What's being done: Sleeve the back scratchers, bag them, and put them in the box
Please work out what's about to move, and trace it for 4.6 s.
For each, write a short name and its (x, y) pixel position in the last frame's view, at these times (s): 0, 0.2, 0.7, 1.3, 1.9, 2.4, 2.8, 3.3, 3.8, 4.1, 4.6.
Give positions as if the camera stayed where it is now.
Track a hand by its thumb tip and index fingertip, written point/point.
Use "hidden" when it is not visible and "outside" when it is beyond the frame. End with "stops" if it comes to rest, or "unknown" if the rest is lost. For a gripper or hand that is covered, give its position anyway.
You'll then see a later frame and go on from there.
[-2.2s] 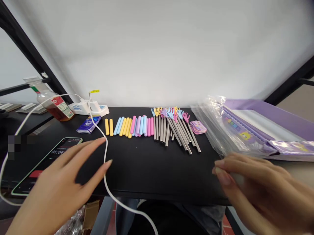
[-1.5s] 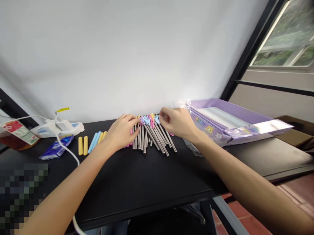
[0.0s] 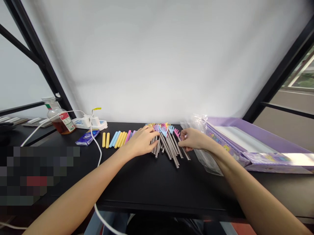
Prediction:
pink-claw telescopic back scratcher: (182, 144) (179, 136) (162, 121) (179, 116) (190, 114) (187, 122) (182, 122) (174, 129) (164, 132) (164, 133) (162, 135)
pink handle sleeve: (128, 136) (130, 135) (137, 131) (146, 126) (154, 128) (151, 126) (149, 128) (146, 130) (140, 132) (142, 133) (144, 135)
left hand: (157, 140)/(159, 137) (149, 131)/(151, 129) (129, 137)/(129, 135) (145, 131)/(152, 125) (155, 131)/(158, 126) (151, 128)/(155, 124) (158, 129)/(159, 128) (153, 131)/(154, 129) (134, 108)/(151, 116) (136, 111)/(152, 122) (138, 112)/(153, 127)
right hand: (181, 145)/(183, 142) (179, 138)/(185, 135) (154, 124)/(157, 123) (172, 116)/(175, 117) (181, 114)/(185, 115) (177, 122)/(183, 125) (170, 123)/(176, 126) (187, 113)/(187, 122) (175, 117)/(177, 129) (175, 116)/(174, 129) (176, 116)/(170, 132)

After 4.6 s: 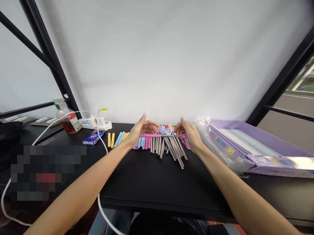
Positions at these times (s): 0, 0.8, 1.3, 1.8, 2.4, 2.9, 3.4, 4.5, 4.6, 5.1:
pink-claw telescopic back scratcher: (168, 136) (167, 133) (166, 137) (166, 138) (165, 139) (165, 141) (164, 141) (163, 135) (163, 135) (168, 142)
pink handle sleeve: (151, 135) (148, 132) (148, 138) (149, 139) (150, 140) (151, 142) (153, 142) (159, 135) (160, 135) (162, 142)
left hand: (145, 114)/(158, 127) (135, 107)/(149, 117) (139, 113)/(150, 123) (139, 113)/(149, 125) (140, 114)/(150, 127) (142, 116)/(151, 129) (144, 116)/(154, 129) (156, 135)/(156, 139) (160, 137)/(157, 140) (168, 143)/(159, 150)
right hand: (182, 117)/(175, 133) (172, 125)/(186, 135) (171, 126)/(185, 141) (169, 127)/(184, 141) (167, 129)/(182, 142) (166, 131)/(180, 143) (168, 130)/(181, 142) (164, 137)/(167, 139) (166, 136)/(169, 139) (170, 143)/(176, 144)

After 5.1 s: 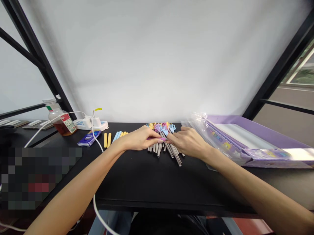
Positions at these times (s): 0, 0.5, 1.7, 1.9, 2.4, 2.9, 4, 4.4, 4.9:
pink-claw telescopic back scratcher: (165, 140) (162, 132) (160, 129) (160, 130) (170, 118) (186, 120) (169, 125) stops
pink handle sleeve: (159, 140) (151, 134) (148, 135) (134, 135) (134, 126) (127, 126) hidden hidden (154, 128)
left hand: (165, 140)/(156, 148) (159, 135)/(163, 132) (157, 133)/(160, 128) (160, 132)/(158, 129) (145, 126)/(141, 130) (140, 127)/(134, 132) (159, 130)/(160, 126) (161, 131)/(160, 130) (158, 131)/(159, 127)
right hand: (166, 140)/(173, 142) (170, 133)/(176, 133) (180, 130)/(176, 122) (176, 128)/(174, 119) (213, 105)/(215, 109) (240, 110)/(240, 110) (179, 120)/(174, 123) (183, 120)/(183, 124) (178, 120)/(177, 124)

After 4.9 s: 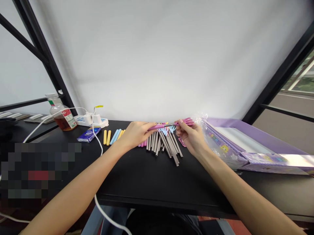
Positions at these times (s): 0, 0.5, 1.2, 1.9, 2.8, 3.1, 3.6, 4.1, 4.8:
pink-claw telescopic back scratcher: (166, 125) (167, 121) (200, 120) (207, 119) (174, 123) (166, 122) (158, 125) (161, 130) (191, 121)
pink handle sleeve: (153, 128) (143, 127) (130, 126) (136, 123) hidden hidden hidden hidden (144, 127)
left hand: (157, 130)/(158, 126) (142, 125)/(140, 127) (153, 127)/(150, 127) (141, 124)/(140, 124) (151, 126)/(151, 125) (152, 126)/(151, 126) (156, 128)/(155, 127) (159, 131)/(158, 131) (148, 128)/(146, 129)
right hand: (177, 121)/(176, 125) (199, 111)/(199, 117) (188, 113)/(184, 121) (220, 107)/(214, 117) (185, 117)/(184, 120) (184, 119)/(186, 121) (175, 122)/(175, 126) (167, 128)/(170, 129) (186, 115)/(183, 121)

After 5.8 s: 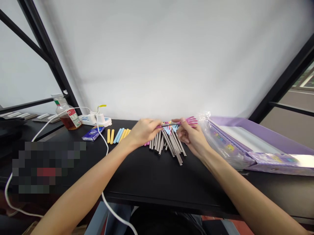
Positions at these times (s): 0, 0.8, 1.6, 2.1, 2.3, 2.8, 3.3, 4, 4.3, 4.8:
pink-claw telescopic back scratcher: (168, 124) (189, 118) (166, 126) (167, 132) (166, 133) (167, 134) (160, 124) (155, 128) (157, 125) (163, 123)
pink handle sleeve: (158, 127) hidden hidden (159, 135) hidden hidden hidden (156, 141) (162, 134) (172, 128)
narrow clear plastic bag: hidden hidden hidden hidden hidden (212, 139) (173, 119) (171, 142) (171, 133) (160, 125)
left hand: (159, 127)/(158, 127) (122, 121)/(123, 120) (166, 127)/(165, 127) (171, 135)/(170, 136) (170, 137)/(173, 131) (169, 137)/(174, 132) (161, 129)/(170, 132) (163, 122)/(166, 117) (161, 118)/(167, 115) (157, 114)/(161, 113)
right hand: (184, 115)/(176, 121) (264, 112)/(250, 116) (179, 119)/(175, 128) (211, 135)/(209, 131) (213, 136)/(211, 133) (215, 134)/(212, 131) (177, 132)/(172, 135) (167, 142)/(165, 140) (162, 143)/(172, 142) (173, 128)/(172, 133)

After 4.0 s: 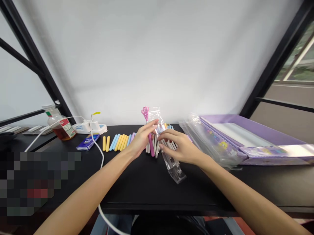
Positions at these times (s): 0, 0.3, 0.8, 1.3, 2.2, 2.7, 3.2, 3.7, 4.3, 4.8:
pink-claw telescopic back scratcher: (149, 132) (151, 128) (157, 127) (172, 113) (174, 135) (176, 134) (175, 132) (174, 128) stops
pink handle sleeve: (151, 145) (156, 137) (166, 130) (177, 125) (187, 133) (188, 131) (186, 129) stops
narrow clear plastic bag: (166, 145) (165, 135) (154, 129) (151, 146) (141, 127) (141, 129) (139, 130) (137, 131) (139, 127) (139, 129)
left hand: (156, 126)/(160, 120) (154, 122)/(159, 118) (149, 118)/(155, 117) (152, 128)/(156, 126) (150, 127)/(150, 120) (152, 129)/(153, 117) (154, 129)/(150, 117) (154, 127)/(153, 116) (146, 119)/(151, 115) (146, 119)/(149, 115)
right hand: (162, 145)/(159, 143) (158, 147)/(167, 144) (167, 130)/(167, 135) (175, 123)/(174, 125) (181, 135)/(179, 137) (183, 133)/(181, 131) (181, 130)/(180, 129) stops

